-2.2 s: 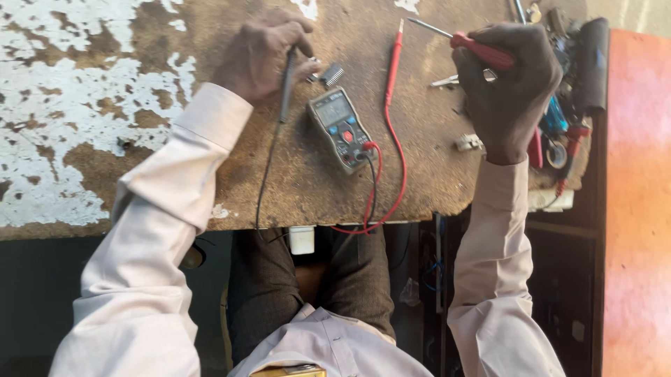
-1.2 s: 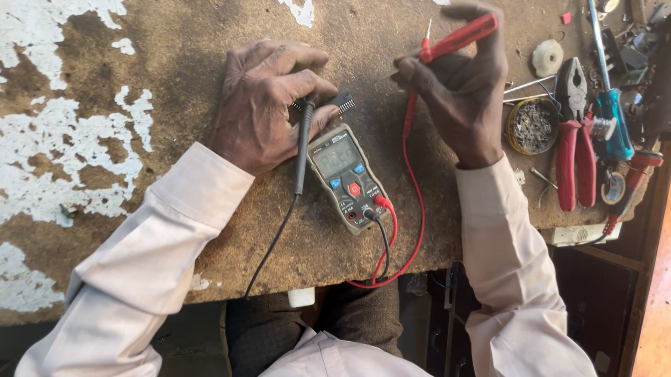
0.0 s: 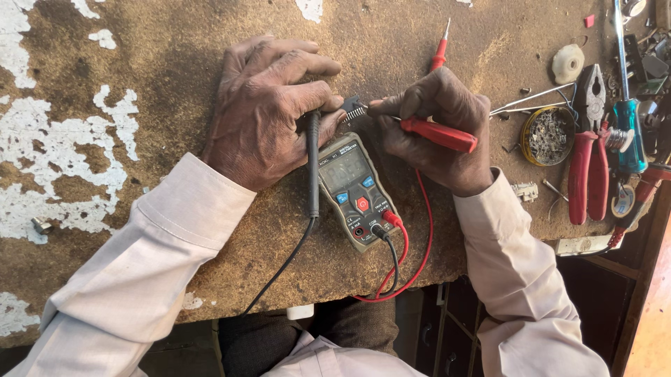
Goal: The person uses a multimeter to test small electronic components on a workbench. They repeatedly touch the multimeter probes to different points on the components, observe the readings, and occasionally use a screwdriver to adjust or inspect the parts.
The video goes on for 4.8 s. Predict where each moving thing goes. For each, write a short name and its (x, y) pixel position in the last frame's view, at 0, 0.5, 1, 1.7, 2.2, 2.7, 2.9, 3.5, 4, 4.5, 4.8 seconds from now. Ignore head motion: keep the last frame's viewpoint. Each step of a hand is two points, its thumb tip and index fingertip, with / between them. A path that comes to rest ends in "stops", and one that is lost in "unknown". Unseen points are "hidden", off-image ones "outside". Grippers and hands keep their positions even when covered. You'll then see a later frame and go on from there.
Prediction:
red-handled screwdriver: (421, 127) (422, 125) (428, 133) (458, 177) (655, 216) (565, 223) (551, 202) (477, 81) (497, 88) (427, 106) (417, 106)
black multimeter probe: (313, 162) (314, 160) (310, 159) (324, 172) (285, 127) (264, 111) (240, 53) stops
white and metal component with round dial: (525, 192) (525, 192) (525, 192) (525, 192) (525, 192) (533, 195) (507, 164) (352, 85) (351, 90) stops
left hand: (342, 119)/(333, 107) (342, 117)/(333, 108) (334, 116)/(329, 108) (358, 145)/(355, 126) (340, 103)/(327, 84) (250, 53)/(292, 53) (266, 52)/(307, 51) (351, 111)/(352, 79) (351, 112)/(359, 73) stops
right hand: (382, 124)/(413, 113) (383, 122)/(412, 112) (395, 136)/(416, 117) (417, 165)/(436, 151) outside/(662, 149) (517, 208)/(567, 180) (488, 192)/(545, 148) (450, 76)/(433, 58) (469, 97)/(556, 39) (385, 111)/(462, 73) (395, 109)/(443, 66)

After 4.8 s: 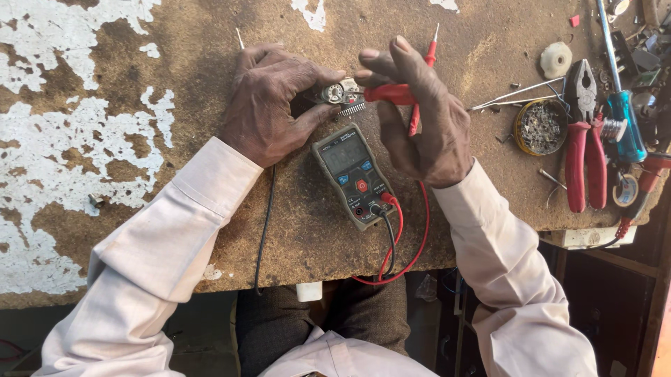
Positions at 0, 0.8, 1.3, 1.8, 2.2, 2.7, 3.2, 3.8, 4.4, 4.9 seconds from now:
red-handled screwdriver: (383, 93) (396, 94) (375, 96) hidden hidden hidden hidden hidden (402, 101) (388, 90)
left hand: (339, 112)/(342, 76) (338, 112)/(343, 82) (339, 113)/(343, 80) (347, 111)/(341, 83) (333, 111)/(331, 87) (327, 108)/(320, 85) (321, 107)/(322, 83) (313, 108)/(308, 87) (332, 115)/(332, 86) (334, 114)/(337, 82)
right hand: (370, 100)/(393, 56) (387, 94)/(423, 57) (376, 103)/(388, 71) (370, 127)/(379, 98) (378, 124)/(399, 77) (367, 126)/(395, 82) (368, 125)/(391, 82) (375, 125)/(404, 77) (379, 110)/(408, 71) (375, 97)/(409, 56)

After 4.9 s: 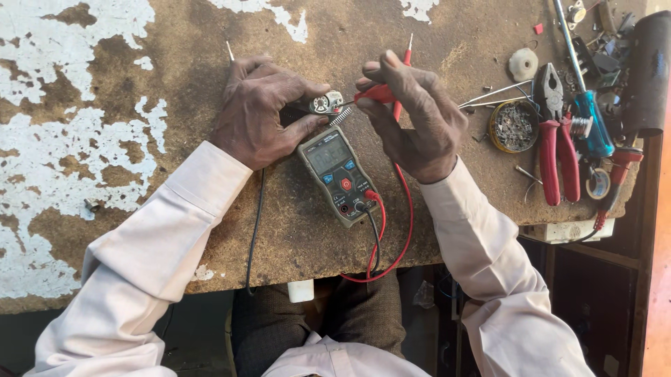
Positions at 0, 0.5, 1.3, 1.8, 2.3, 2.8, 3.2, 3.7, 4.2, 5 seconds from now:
red-handled screwdriver: (372, 95) hidden hidden outside (636, 33) (496, 86) (394, 84) (402, 82) (403, 78) (396, 82)
white and metal component with round dial: (326, 103) (313, 104) (320, 99) (325, 96) (336, 92) (318, 64) (310, 65) (300, 65) (290, 66) (290, 66)
small black relay case: hidden hidden hidden hidden hidden (441, 74) (350, 94) (345, 78) (353, 90) (350, 94)
left hand: (326, 122)/(327, 92) (318, 119)/(315, 96) (312, 120)/(306, 97) (324, 118)/(325, 88) (336, 116)/(338, 79) (320, 87)/(319, 57) (339, 115)/(342, 73) (343, 104)/(343, 66) (351, 118)/(355, 60) (349, 122)/(352, 68)
right hand: (361, 102)/(387, 63) (370, 128)/(398, 91) (357, 129)/(390, 83) (598, 7)/outside (642, 45)/(639, 25) (456, 88)/(449, 58) (362, 95)/(349, 76) (357, 85)/(352, 68) (365, 70)/(357, 87) (361, 74)/(362, 101)

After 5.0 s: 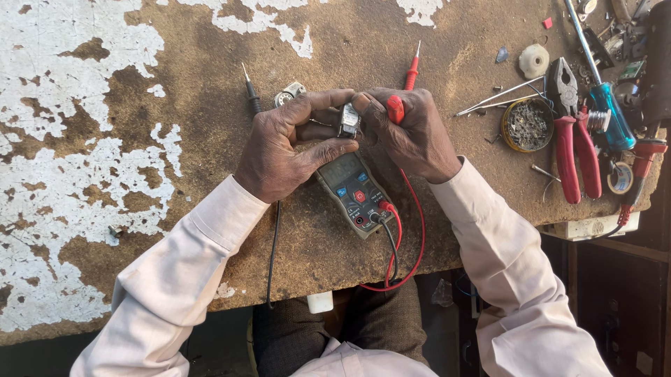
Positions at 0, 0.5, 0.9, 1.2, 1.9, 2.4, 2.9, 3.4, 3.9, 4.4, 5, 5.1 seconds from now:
red-handled screwdriver: (395, 108) (392, 110) (384, 118) (387, 112) (410, 130) (379, 120) (374, 119) (369, 122) (372, 126) (362, 118) (363, 109) (386, 92)
small black relay case: (349, 121) (349, 122) (344, 123) (342, 129) (338, 130) (336, 130) (335, 130) (335, 129) (336, 130) (336, 127) (333, 126) (330, 119)
left hand: (349, 149)/(350, 96) (349, 148)/(347, 100) (347, 145)/(344, 109) (348, 145)/(339, 119) (344, 140)/(335, 125) (338, 138)/(330, 124) (337, 138)/(330, 124) (336, 137)/(330, 126) (337, 138)/(329, 126) (337, 137)/(329, 126) (335, 135)/(328, 121) (336, 134)/(325, 110)
right hand: (359, 102)/(362, 126) (357, 105)/(358, 126) (353, 113)/(348, 119) (357, 110)/(355, 93) (413, 132)/(464, 105) (378, 124)/(404, 92) (373, 126)/(395, 89) (362, 124)/(388, 92) (359, 132)/(387, 101) (349, 122)/(370, 92) (359, 105)/(386, 65) (378, 87)/(429, 40)

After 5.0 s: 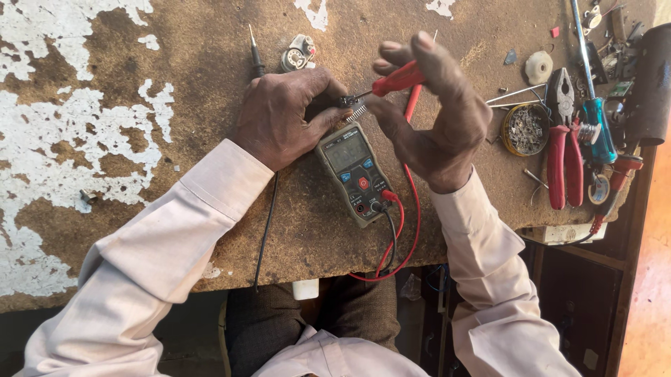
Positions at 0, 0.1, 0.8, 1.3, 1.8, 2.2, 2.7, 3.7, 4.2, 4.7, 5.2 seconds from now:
red-handled screwdriver: (392, 82) (417, 67) (408, 50) (405, 51) (406, 53) (407, 55) (407, 97) (411, 103) (400, 110) (364, 87) (358, 75)
small black relay case: (345, 101) (343, 93) (347, 93) (348, 95) (347, 96) (343, 90) (339, 91) (343, 89) (331, 75) (332, 68) (333, 59)
left hand: (346, 111)/(341, 95) (347, 110)/(340, 83) (348, 112)/(340, 82) (349, 111)/(350, 81) (349, 107)/(352, 81) (342, 100)/(346, 77) (341, 100)/(343, 81) (342, 98)/(344, 75) (333, 83)/(328, 67) (332, 76)/(323, 61) (336, 76)/(328, 58)
right hand: (384, 78)/(432, 33) (406, 62)/(478, 13) (420, 43)/(449, 4) (414, 46)/(445, 3) (414, 49)/(445, 7) (411, 51)/(444, 15) (402, 103)/(407, 86) (391, 108)/(390, 93) (376, 110)/(375, 91) (370, 112)/(360, 76) (366, 107)/(362, 70)

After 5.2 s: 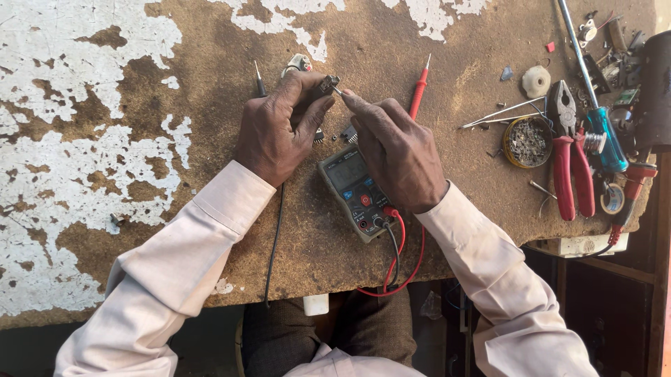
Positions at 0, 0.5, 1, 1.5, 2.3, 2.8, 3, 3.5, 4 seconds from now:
red-handled screwdriver: (348, 98) (404, 111) (400, 110) (408, 114) (414, 118) (416, 119) (411, 120) (405, 124) (404, 126)
small black relay case: (326, 86) (336, 101) (332, 110) (321, 121) (323, 112) (323, 110) (318, 103) (322, 100) (326, 97)
small relay inner mechanism with pins: hidden hidden (358, 107) (366, 108) (370, 109) (370, 110) (370, 112) (359, 116) (358, 120)
left hand: (330, 101)/(322, 86) (329, 113)/(335, 100) (327, 125)/(335, 106) (327, 127)/(330, 110) (325, 120)/(329, 103) (328, 119)/(325, 100) (327, 117)/(327, 90) (347, 141)/(345, 108) (345, 139)/(345, 112)
right hand: (359, 126)/(350, 94) (368, 114)/(373, 79) (355, 125)/(356, 94) (364, 126)/(368, 95) (367, 127)/(373, 97) (367, 128)/(374, 99) (365, 129)/(372, 98) (360, 133)/(365, 103) (360, 133)/(363, 103)

